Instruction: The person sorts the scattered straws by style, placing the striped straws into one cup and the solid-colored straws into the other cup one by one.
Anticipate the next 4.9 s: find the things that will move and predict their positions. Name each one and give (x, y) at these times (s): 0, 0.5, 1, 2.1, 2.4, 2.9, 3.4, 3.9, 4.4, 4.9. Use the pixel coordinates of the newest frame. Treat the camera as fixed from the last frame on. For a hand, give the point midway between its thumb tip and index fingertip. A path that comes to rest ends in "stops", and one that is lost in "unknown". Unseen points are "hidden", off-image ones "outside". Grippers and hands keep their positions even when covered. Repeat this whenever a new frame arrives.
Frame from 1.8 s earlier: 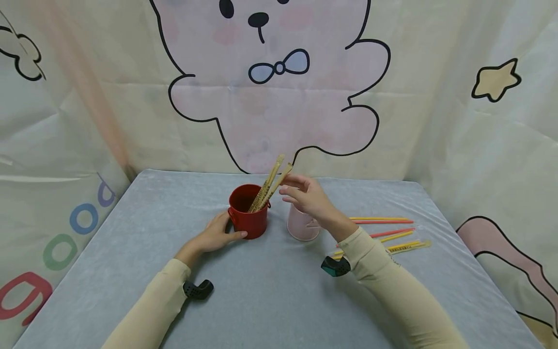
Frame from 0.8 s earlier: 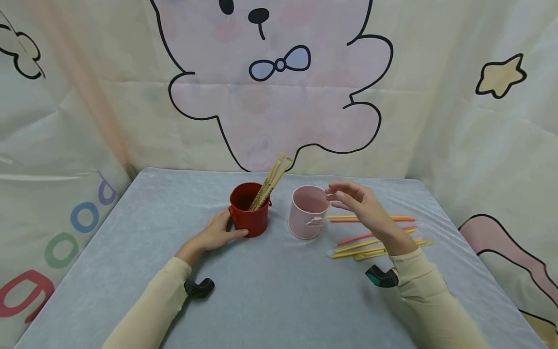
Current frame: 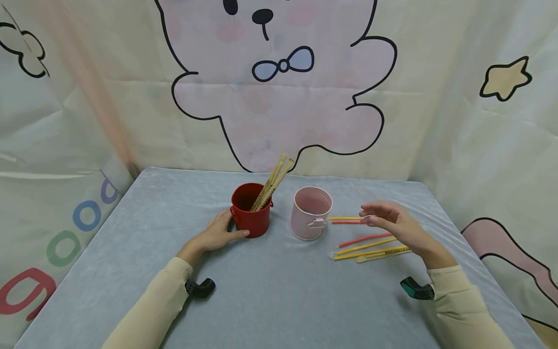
tan printed straw: (394, 252) (394, 252) (394, 252) (395, 258) (397, 258) (397, 250) (399, 243) (398, 237) (400, 234) (408, 228)
right hand: (371, 216) (393, 239) (396, 254) (391, 258) (390, 258) (394, 250) (395, 241) (395, 236) (397, 231) (406, 224)

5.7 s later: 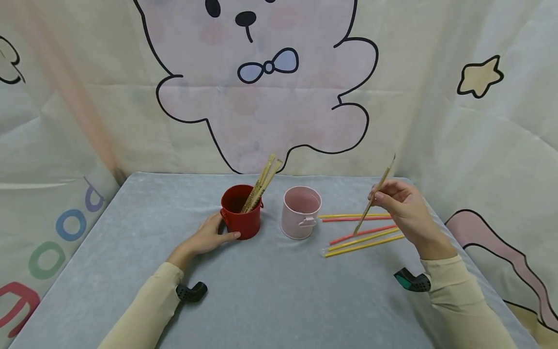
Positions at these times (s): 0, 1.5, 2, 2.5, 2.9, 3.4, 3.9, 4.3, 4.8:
tan printed straw: (375, 195) (287, 168) (279, 175) (270, 182) (264, 185) (261, 187) (261, 187) hidden hidden
right hand: (381, 195) (297, 161) (287, 170) (274, 185) (271, 186) (277, 183) (295, 182) (309, 190) (322, 193)

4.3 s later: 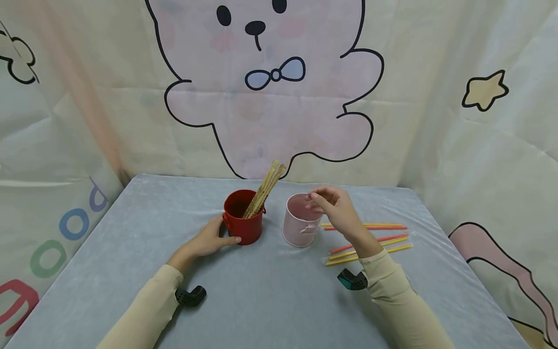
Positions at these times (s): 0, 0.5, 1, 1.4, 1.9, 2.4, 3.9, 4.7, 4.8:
left hand: (244, 227) (241, 224) (224, 214) (212, 195) (223, 181) (276, 201) (298, 222) stops
right hand: (313, 196) (326, 200) (339, 193) (345, 190) (357, 193) (365, 197) (362, 217) (365, 228) (365, 228)

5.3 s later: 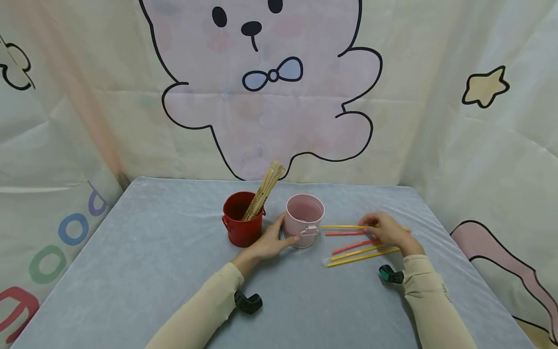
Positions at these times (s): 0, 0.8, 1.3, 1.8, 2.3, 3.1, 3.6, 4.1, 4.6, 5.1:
yellow straw: (364, 228) (377, 197) (395, 180) (400, 179) (359, 192) (333, 194) stops
red straw: (363, 234) (363, 234) (363, 234) (363, 234) (363, 234) (363, 234) (368, 236) (372, 229) (377, 220) (379, 196)
right hand: (366, 229) (380, 199) (389, 189) (395, 182) (356, 196) (360, 226) (368, 239) (370, 231) (374, 222) (379, 200)

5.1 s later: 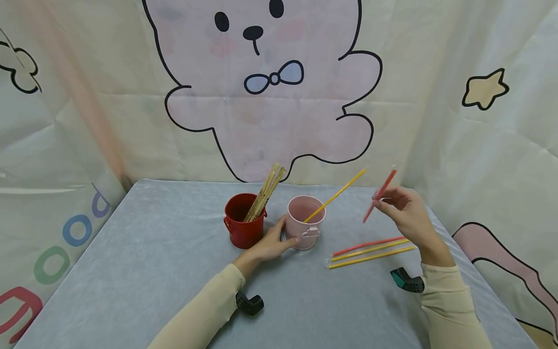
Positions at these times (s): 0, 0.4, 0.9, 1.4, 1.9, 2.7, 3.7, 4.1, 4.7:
red straw: (379, 196) (405, 182) (352, 198) (342, 201) stops
right hand: (380, 201) (405, 180) (354, 198) (341, 203) (334, 205) (347, 205) (369, 230) (368, 243) (363, 246)

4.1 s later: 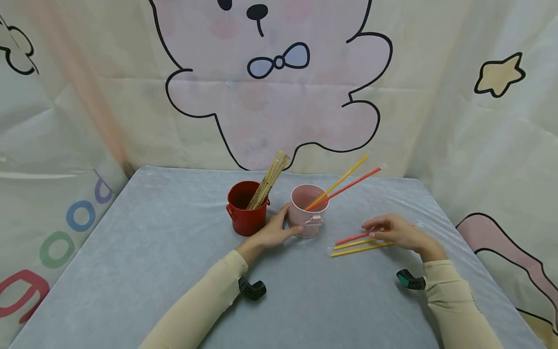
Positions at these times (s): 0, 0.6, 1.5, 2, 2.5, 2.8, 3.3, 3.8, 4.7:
red straw: (372, 233) (371, 236) (377, 221) (380, 214) (391, 196) (413, 186) (426, 170) (387, 175) (350, 187)
right hand: (372, 234) (366, 236) (372, 224) (373, 216) (391, 197) (415, 187) (430, 169) (395, 171) (350, 188)

